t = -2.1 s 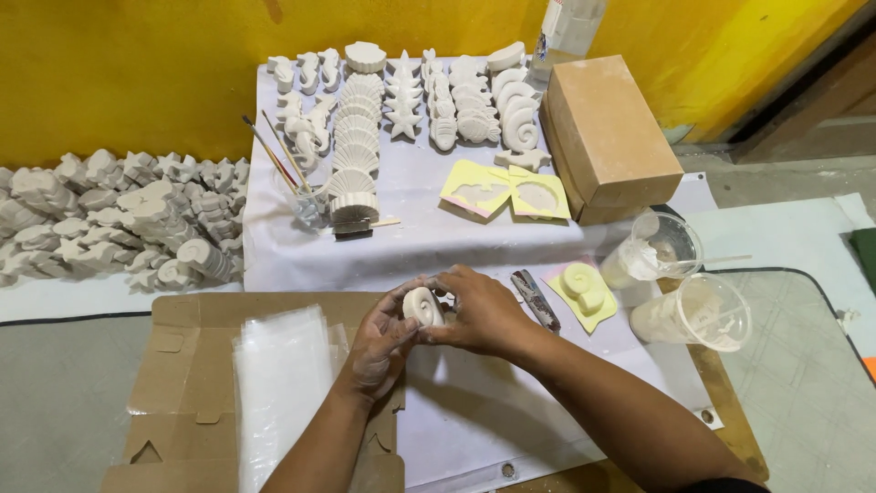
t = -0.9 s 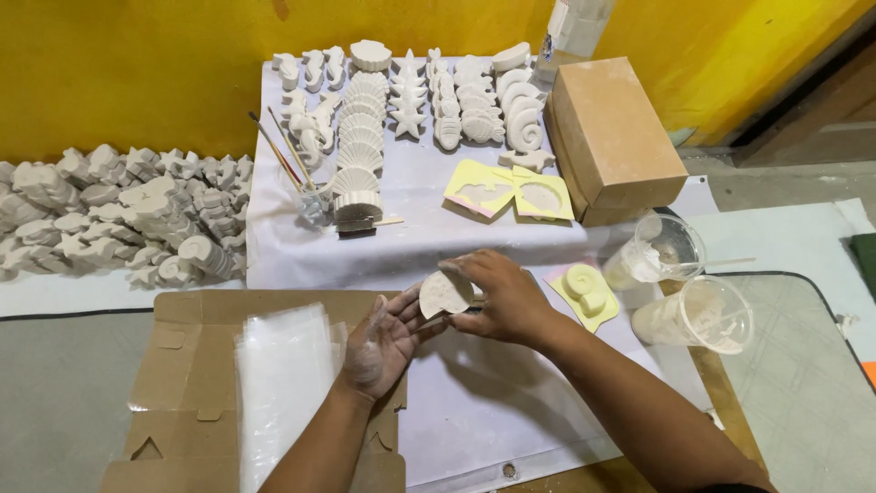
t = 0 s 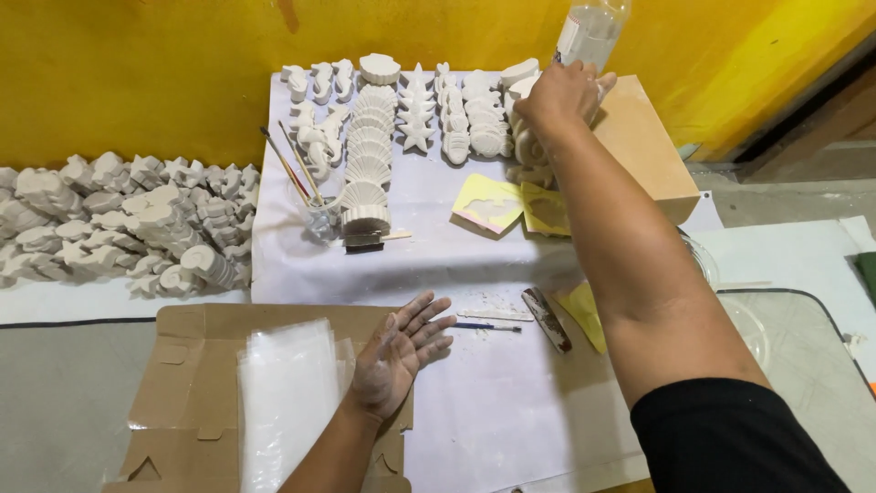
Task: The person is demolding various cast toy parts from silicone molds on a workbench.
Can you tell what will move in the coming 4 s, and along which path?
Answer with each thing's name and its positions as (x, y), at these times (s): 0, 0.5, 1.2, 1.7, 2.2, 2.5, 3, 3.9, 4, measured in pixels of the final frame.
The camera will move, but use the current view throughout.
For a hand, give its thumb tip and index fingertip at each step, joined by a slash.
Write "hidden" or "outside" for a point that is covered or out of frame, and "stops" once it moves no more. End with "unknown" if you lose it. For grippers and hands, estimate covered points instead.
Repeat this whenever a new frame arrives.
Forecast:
yellow scallop silicone mold: (543, 210) (543, 210) (543, 210) (543, 210) (543, 210) (559, 216) (506, 263) (439, 331) (439, 332)
white scallop shell plaster cast: (547, 211) (547, 211) (547, 211) (547, 211) (547, 211) (554, 215) (503, 265) (440, 335) (440, 336)
left hand: (389, 315)/(431, 294) (389, 313)/(433, 293) (389, 315)/(435, 293) (419, 326)/(435, 320) (418, 327)/(437, 329) (415, 330)/(437, 325) (411, 324)/(432, 304) (421, 320)/(422, 329) (420, 320)/(421, 329)
right hand: (514, 102)/(548, 86) (522, 112)/(533, 109) (504, 104)/(544, 83) (524, 196)/(554, 231) (574, 251)/(571, 262) (574, 225)/(562, 236) (541, 287)/(538, 298) (468, 316)/(467, 327) (469, 316)/(469, 329)

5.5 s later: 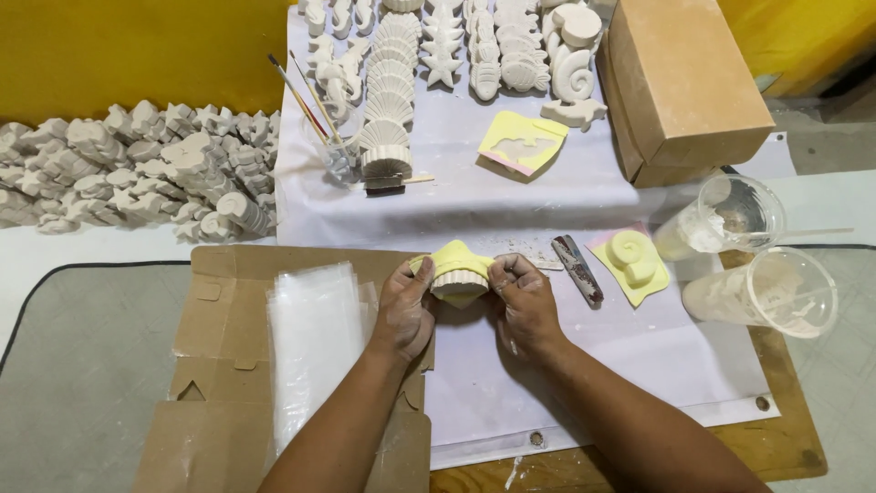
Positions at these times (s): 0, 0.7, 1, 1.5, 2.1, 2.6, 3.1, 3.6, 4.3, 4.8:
yellow scallop silicone mold: (457, 263) (462, 263) (473, 261) (468, 260) (529, 246) (498, 346) stops
white scallop shell plaster cast: (458, 283) (458, 288) (468, 291) (465, 285) (458, 275) (456, 280) (486, 269) (471, 272) (474, 277) (486, 271)
left hand: (433, 257)/(438, 255) (456, 277)/(465, 251) (467, 296)/(472, 264) (464, 283)/(455, 250) (458, 283)/(451, 250) (469, 294)/(458, 280) (447, 292)/(438, 235) (467, 284)/(465, 258) (461, 293)/(462, 270) (443, 289)/(437, 242)
right hand: (497, 263)/(493, 271) (492, 276)/(492, 277) (510, 264)/(504, 270) (459, 299)/(482, 270) (528, 242)/(541, 242) (476, 288)/(474, 292) (502, 262)/(499, 256) (489, 278)/(491, 249) (471, 311)/(480, 250) (479, 305)/(503, 244)

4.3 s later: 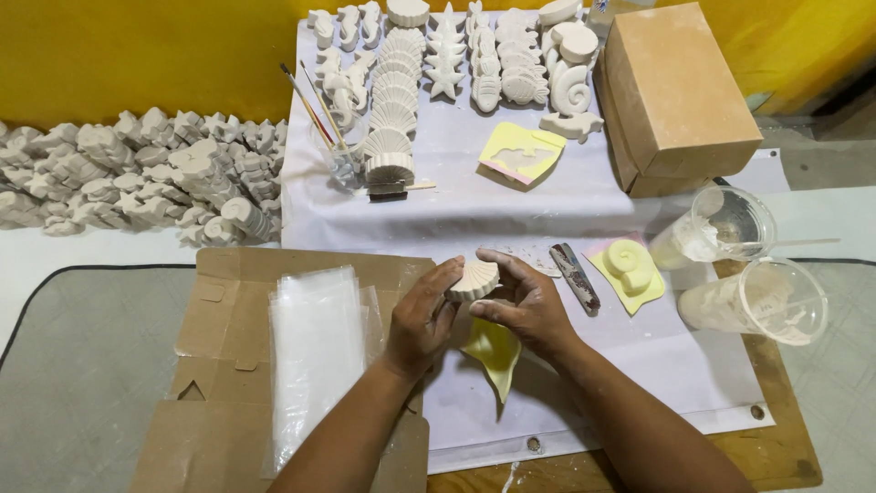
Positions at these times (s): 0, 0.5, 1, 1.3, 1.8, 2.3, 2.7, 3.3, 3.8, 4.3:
white scallop shell plaster cast: (474, 279) (485, 273) (476, 278) (477, 277) (479, 277) (455, 279) (446, 276) (426, 78) (387, 7) (382, 14)
left hand: (460, 294)/(461, 272) (443, 292)/(438, 246) (479, 317)/(453, 257) (476, 313)/(452, 257) (446, 294)/(445, 259) (422, 261)/(458, 263) (420, 263)/(444, 275) (425, 267)/(452, 259) (434, 267)/(453, 258) (433, 267)/(453, 257)
right hand: (470, 314)/(479, 255) (478, 307)/(502, 248) (474, 308)/(491, 257) (475, 307)/(493, 253) (485, 300)/(490, 260) (488, 262)/(471, 295) (456, 303)/(458, 246) (425, 114)/(447, 68) (396, 34)/(411, 1) (386, 40)/outside

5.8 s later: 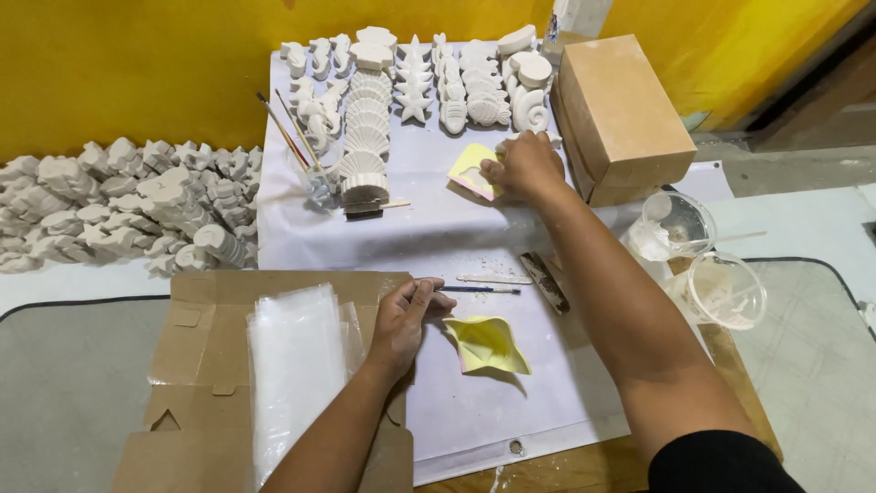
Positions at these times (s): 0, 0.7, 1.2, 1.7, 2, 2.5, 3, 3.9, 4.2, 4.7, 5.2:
yellow and pink dolphin silicone mold: (475, 173) (473, 186) (442, 277) (443, 280) (442, 280) (437, 282) (446, 281) (420, 258) (427, 257) (425, 256) (436, 259)
white dolphin plaster cast: (475, 178) (467, 192) (437, 287) (437, 288) (436, 288) (432, 292) (436, 282) (399, 273) (405, 273) stops
left hand: (426, 280)/(442, 283) (419, 279)/(429, 269) (414, 277)/(415, 277) (414, 273)/(417, 287) (408, 274)/(407, 287) (401, 277)/(402, 286) (410, 280)/(410, 285) (388, 266)/(400, 268) (395, 266)/(402, 274) (398, 264)/(401, 274) (435, 283)/(425, 279)
right hand: (486, 168)/(501, 155) (481, 178)/(491, 186) (448, 264)/(451, 279) (453, 260)/(457, 279) (448, 260)/(455, 283) (439, 265)/(450, 286) (453, 259)/(448, 271) (439, 291)/(444, 284) (435, 296)/(445, 274) (444, 287)/(452, 277) (454, 277)/(452, 272)

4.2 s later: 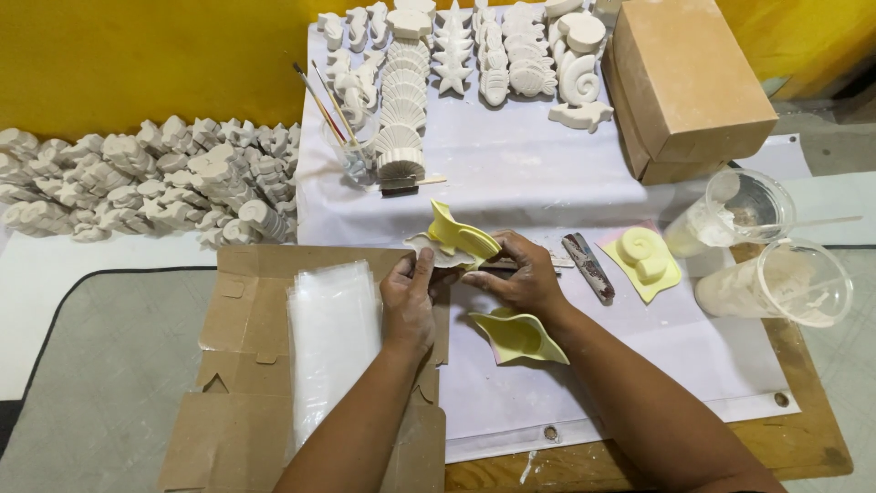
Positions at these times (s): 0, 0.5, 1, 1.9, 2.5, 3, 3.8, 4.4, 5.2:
yellow and pink dolphin silicone mold: (461, 236) (460, 234) (472, 238) (482, 251) (482, 252) (481, 250) (476, 250) (472, 243) (470, 239)
left hand: (428, 244)/(435, 252) (431, 242)/(434, 253) (469, 262)/(459, 258) (455, 260)/(459, 257) (455, 258)/(462, 263) (451, 256)/(460, 258) (454, 260)/(461, 261) (443, 250)/(453, 246) (453, 245)/(456, 250)
right hand: (468, 276)/(479, 253) (478, 267)/(486, 257) (489, 257)/(487, 252) (480, 254)/(483, 251) (472, 248)/(484, 242) (471, 246)/(482, 239) (478, 249)/(483, 240) (479, 240)/(485, 227) (482, 234)/(481, 254)

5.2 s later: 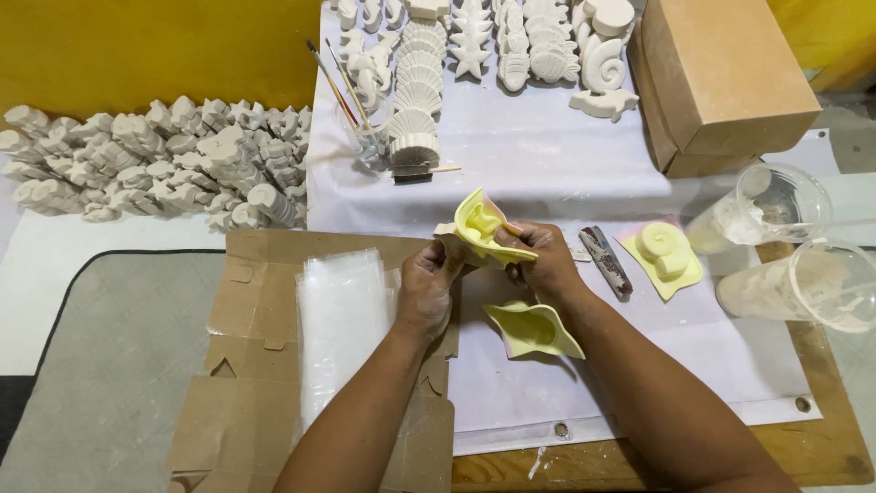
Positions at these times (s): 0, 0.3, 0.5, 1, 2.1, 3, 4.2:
yellow and pink dolphin silicone mold: (486, 230) (486, 231) (489, 232) (464, 218) (469, 220) (482, 229) (486, 231)
white dolphin plaster cast: (450, 236) (452, 235) (454, 236) (453, 243) (472, 250) (442, 230) (444, 231)
left hand: (469, 236)/(471, 241) (469, 240)/(471, 244) (471, 241)/(473, 244) (447, 233)/(451, 230) (458, 237)/(463, 235) (463, 243)/(467, 242) (470, 238)/(470, 249)
right hand: (497, 225)/(496, 246) (493, 226)/(495, 245) (494, 227)/(494, 244) (487, 256)/(480, 234) (497, 235)/(499, 235) (488, 245)/(497, 219) (487, 246)/(500, 242)

